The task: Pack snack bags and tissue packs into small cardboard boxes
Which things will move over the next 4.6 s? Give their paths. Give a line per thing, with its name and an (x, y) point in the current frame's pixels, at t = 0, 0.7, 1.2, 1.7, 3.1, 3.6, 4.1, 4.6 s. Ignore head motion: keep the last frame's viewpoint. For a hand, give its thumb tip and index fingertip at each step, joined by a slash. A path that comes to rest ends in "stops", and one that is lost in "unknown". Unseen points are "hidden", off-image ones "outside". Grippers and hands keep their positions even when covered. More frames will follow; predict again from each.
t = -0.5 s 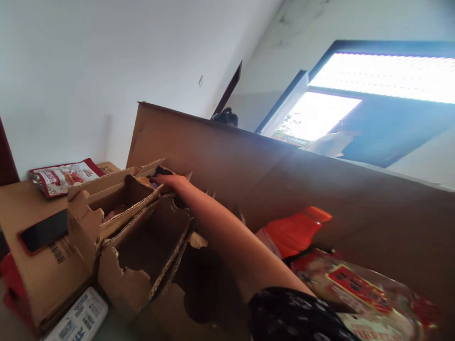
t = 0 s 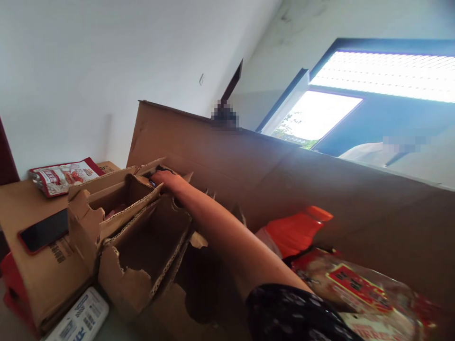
purple tissue pack: hidden (416, 218) outside outside outside stops
right hand: (151, 188)/(152, 184) outside outside outside unknown

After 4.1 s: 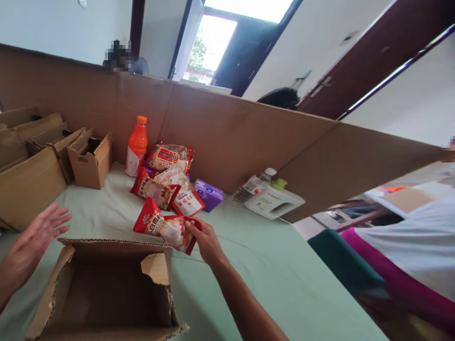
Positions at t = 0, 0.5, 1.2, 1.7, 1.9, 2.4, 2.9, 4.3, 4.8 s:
red snack bag: (166, 228) (131, 208) (129, 211) (222, 219) (107, 279) (90, 302) (103, 303) hidden hidden
small cardboard box: (110, 294) (110, 294) (110, 294) (110, 294) (112, 307) (116, 302) (111, 303) (194, 269) (329, 238)
left hand: (57, 228)/(58, 200) (121, 196)/(122, 194) (120, 193)/(122, 189) (81, 289)/(84, 220) (62, 278)/(74, 219) (59, 281)/(77, 230) unknown
right hand: (184, 221)/(180, 222) (151, 200)/(146, 201) (139, 219)/(141, 211) (190, 264)/(192, 240) (131, 300)/(137, 289) (116, 296)/(121, 291) (184, 340)/(168, 279) (221, 313)/(203, 262) (340, 244)/(343, 236)

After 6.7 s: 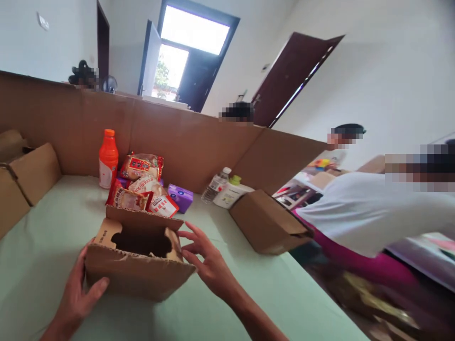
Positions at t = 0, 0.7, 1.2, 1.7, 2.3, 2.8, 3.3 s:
purple tissue pack: (180, 198) (179, 196) (180, 203) (140, 255) (143, 257) hidden hidden
small cardboard box: (139, 258) (146, 259) (144, 255) (138, 259) (142, 257) (148, 259) (148, 257)
left hand: (100, 275)/(92, 243) (113, 277)/(97, 227) (114, 279)/(103, 227) (113, 284)/(103, 230) (110, 285)/(102, 231) (110, 256)/(106, 228) (110, 254)/(118, 242)
right hand: (184, 247)/(182, 222) (178, 199)/(176, 183) (182, 222)/(179, 193) (157, 267)/(146, 247) (184, 256)/(173, 226) (181, 261)/(178, 221) (173, 291)/(158, 244)

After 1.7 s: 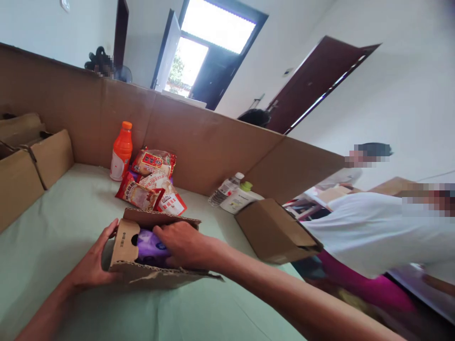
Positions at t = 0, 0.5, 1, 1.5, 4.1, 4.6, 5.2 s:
red snack bag with dark lettering: (139, 194) (139, 194) (139, 194) (139, 194) (139, 194) (140, 197) (143, 219)
small cardboard box: (153, 251) (160, 249) (177, 254) (172, 250) (303, 276) stops
small cardboard box: (17, 188) (17, 188) (17, 188) (17, 188) (126, 254) (131, 256) (141, 260)
left hand: (125, 271)/(117, 220) (124, 272)/(118, 220) (127, 244)/(123, 218) (127, 243)/(133, 233) (68, 282)/(54, 237) unknown
right hand: (169, 261)/(159, 240) (204, 253)/(192, 223) (197, 258)/(198, 219) (183, 285)/(171, 239) (174, 264)/(169, 243) (148, 192)/(146, 193) (170, 223)/(164, 234)

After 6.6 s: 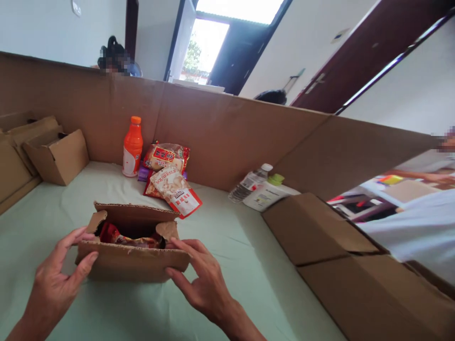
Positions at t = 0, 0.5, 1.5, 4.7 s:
white and red Three Squirrels pouch: (176, 191) (176, 191) (176, 191) (272, 135)
small cardboard box: (133, 246) (136, 245) (271, 236) (253, 222)
small cardboard box: (58, 156) (58, 156) hidden (147, 250)
left hand: (91, 251)/(84, 228) (93, 247)/(102, 230) (193, 256)/(198, 239) (109, 281)/(108, 219)
right hand: (171, 266)/(169, 239) (162, 272)/(157, 237) (291, 252)/(294, 235) (241, 176)/(241, 171)

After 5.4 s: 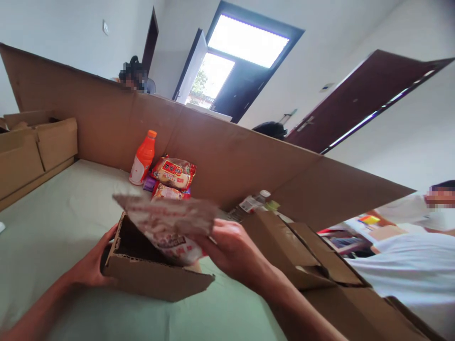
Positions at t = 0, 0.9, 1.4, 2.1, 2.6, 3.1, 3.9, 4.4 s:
white and red Three Squirrels pouch: (171, 225) (153, 235) (158, 244) (141, 261) (149, 266) (158, 271) (158, 271) hidden
small cardboard box: (155, 265) (153, 264) (165, 268) (164, 259) (168, 263) (169, 258) (174, 258) (171, 261)
left hand: (118, 282)/(119, 223) (119, 279)/(118, 225) (122, 283)/(122, 227) (126, 285)/(125, 228) (128, 283)/(128, 229) (127, 281)/(124, 228) (134, 266)/(145, 255) (133, 254)/(138, 233)
right hand: (184, 224)/(187, 243) (177, 236)/(171, 250) (184, 246)/(189, 259) (157, 269)/(155, 271) (147, 277)/(149, 286) (198, 252)/(188, 249) (207, 288)/(208, 261) (209, 280)/(220, 252)

